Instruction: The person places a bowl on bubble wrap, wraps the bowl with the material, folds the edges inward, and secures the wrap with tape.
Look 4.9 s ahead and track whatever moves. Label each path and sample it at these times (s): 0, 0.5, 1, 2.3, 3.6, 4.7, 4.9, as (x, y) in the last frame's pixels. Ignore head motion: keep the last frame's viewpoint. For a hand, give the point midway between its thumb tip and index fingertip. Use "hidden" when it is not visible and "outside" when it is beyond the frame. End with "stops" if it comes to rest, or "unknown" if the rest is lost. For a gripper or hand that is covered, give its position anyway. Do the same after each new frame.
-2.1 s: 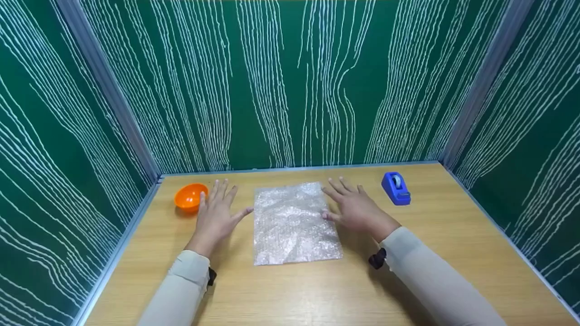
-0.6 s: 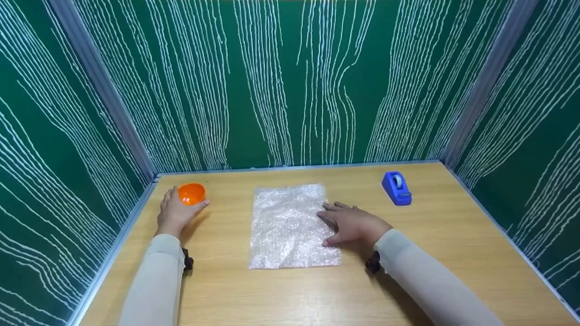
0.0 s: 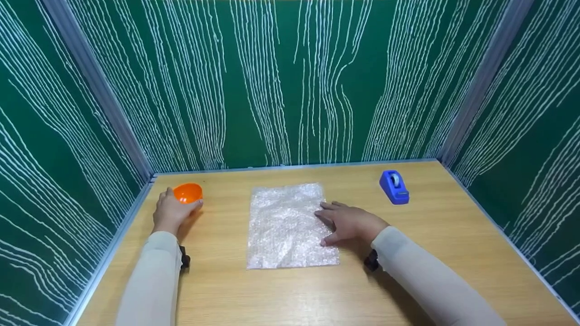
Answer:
orange plastic bowl: (188, 195) (188, 195) (205, 189) (289, 205) (290, 215) stops
left hand: (196, 192) (197, 193) (215, 187) (302, 200) (302, 216) stops

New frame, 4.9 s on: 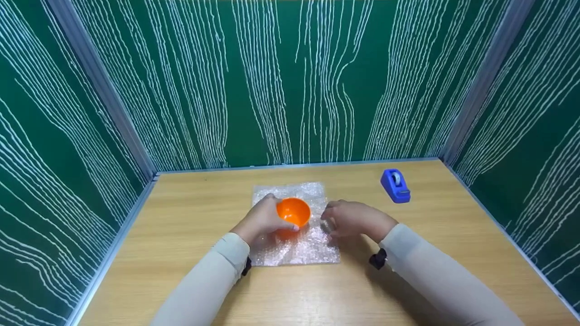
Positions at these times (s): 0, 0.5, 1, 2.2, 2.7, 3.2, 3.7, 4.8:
left hand: (303, 214) (302, 213) (302, 213) (302, 215) (298, 197) (302, 204) (298, 205) (297, 206)
right hand: (336, 228) (345, 250) (345, 251) (327, 218) (312, 208) (306, 209) (320, 194) (334, 196)

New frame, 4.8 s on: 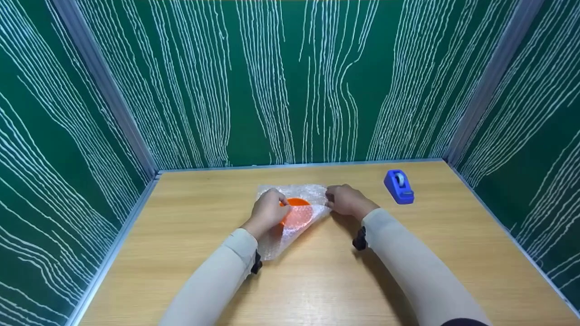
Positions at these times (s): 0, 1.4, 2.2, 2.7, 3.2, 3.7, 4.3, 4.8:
clear bubble wrap sheet: (291, 222) (291, 220) (291, 220) (289, 221) (288, 221) (283, 223) stops
left hand: (299, 206) (299, 205) (300, 205) (301, 204) (302, 204) (289, 195) (265, 189) (271, 187)
right hand: (337, 196) (337, 190) (326, 181) (317, 203) (312, 215) (312, 221) stops

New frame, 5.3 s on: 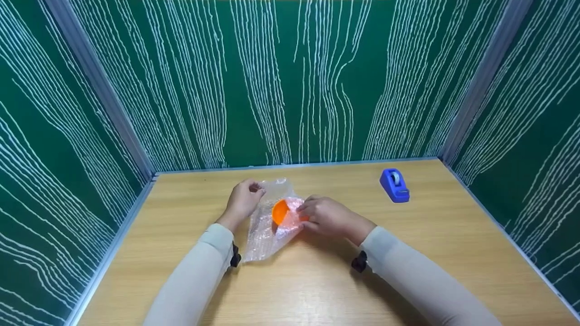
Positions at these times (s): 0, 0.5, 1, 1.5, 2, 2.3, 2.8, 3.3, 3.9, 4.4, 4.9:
clear bubble wrap sheet: (276, 220) (280, 224) (284, 225) (290, 223) (289, 223) (288, 223) (284, 223) (280, 224) (278, 225) (279, 225) (282, 222)
left hand: (276, 188) (293, 197) (304, 208) (311, 218) (308, 222) (307, 223) (297, 222) (274, 236) (264, 256) (265, 242) (274, 228)

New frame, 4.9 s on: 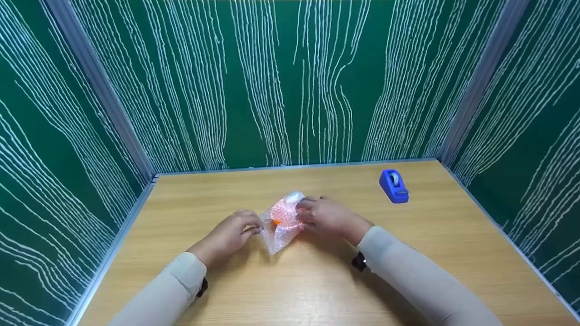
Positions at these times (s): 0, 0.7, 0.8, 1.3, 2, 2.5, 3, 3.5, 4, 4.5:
clear bubble wrap sheet: (283, 223) (288, 218) (288, 218) (288, 218) (290, 217) (289, 217) (289, 216) (290, 215) (296, 215) (296, 214)
left hand: (274, 229) (291, 210) (291, 208) (295, 204) (297, 209) (292, 203) (293, 207) (302, 223) stops
right hand: (310, 221) (310, 221) (309, 222) (308, 222) (307, 219) (307, 222) (308, 222) (306, 220) (328, 195) (378, 167)

